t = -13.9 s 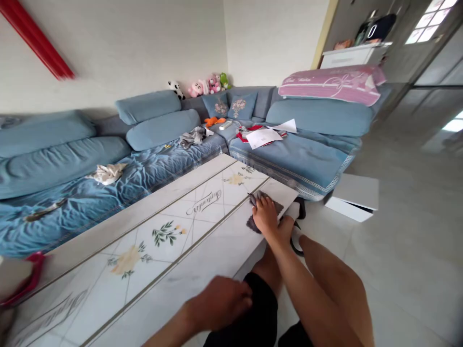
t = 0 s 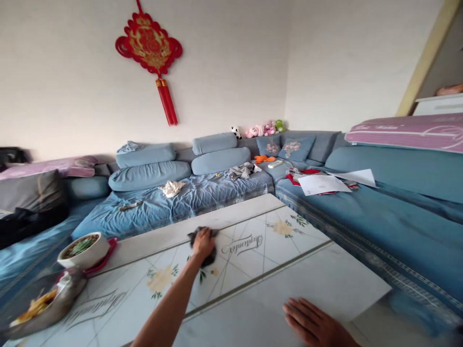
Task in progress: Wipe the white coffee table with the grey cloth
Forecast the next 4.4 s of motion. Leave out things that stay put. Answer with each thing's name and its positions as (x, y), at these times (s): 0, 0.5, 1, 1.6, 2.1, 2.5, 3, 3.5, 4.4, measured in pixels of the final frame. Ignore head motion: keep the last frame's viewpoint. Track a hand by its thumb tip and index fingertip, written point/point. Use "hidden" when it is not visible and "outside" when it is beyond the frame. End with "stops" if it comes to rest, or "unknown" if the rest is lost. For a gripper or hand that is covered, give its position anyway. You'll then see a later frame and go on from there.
dark grey cloth: (203, 246) (186, 289) (241, 230) (188, 241) (247, 299) (147, 316) (211, 279) (169, 265) (161, 291)
left hand: (212, 240)/(213, 231) (195, 286)/(207, 266) (248, 228)/(248, 221) (197, 231)/(196, 227) (253, 310)/(267, 287) (161, 301)/(168, 281) (219, 279)/(226, 260) (181, 265)/(184, 255) (172, 279)/(176, 265)
right hand: (304, 328)/(285, 318) (304, 337)/(285, 321) (304, 335)/(284, 318) (302, 339)/(284, 320) (300, 333)/(284, 317) (304, 333)/(284, 318) (304, 327)/(285, 317) (302, 333)/(285, 316) (310, 332)/(286, 321)

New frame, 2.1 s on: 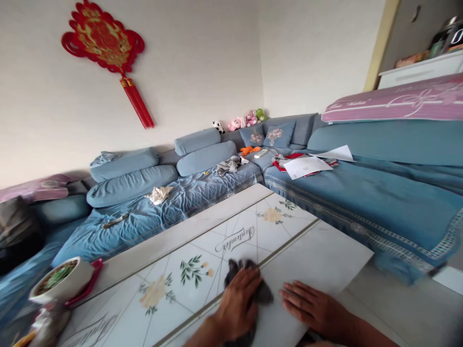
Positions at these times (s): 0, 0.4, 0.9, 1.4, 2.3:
dark grey cloth: (245, 294) (143, 336) (207, 282) (162, 277) (157, 306)
left hand: (252, 304)/(263, 278) (158, 316)/(163, 294) (215, 280)/(220, 259) (175, 274)/(178, 263) (166, 291)/(169, 275)

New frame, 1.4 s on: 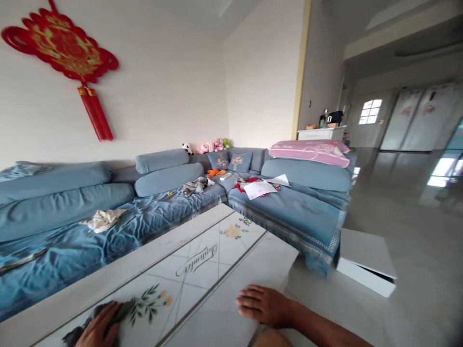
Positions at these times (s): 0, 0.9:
dark grey cloth: (100, 325) outside
left hand: (120, 316)/(126, 302) (105, 341)/(112, 319)

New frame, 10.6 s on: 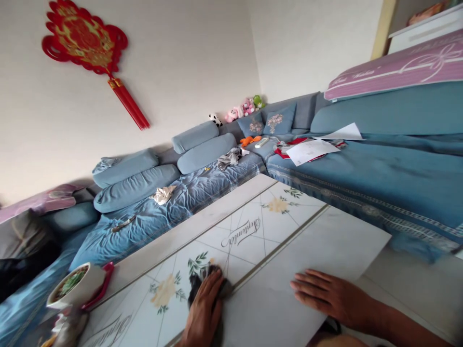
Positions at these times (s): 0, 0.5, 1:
dark grey cloth: (208, 299) (234, 214) (209, 308)
left hand: (216, 298)/(224, 278) (240, 208)/(239, 202) (216, 313)/(227, 286)

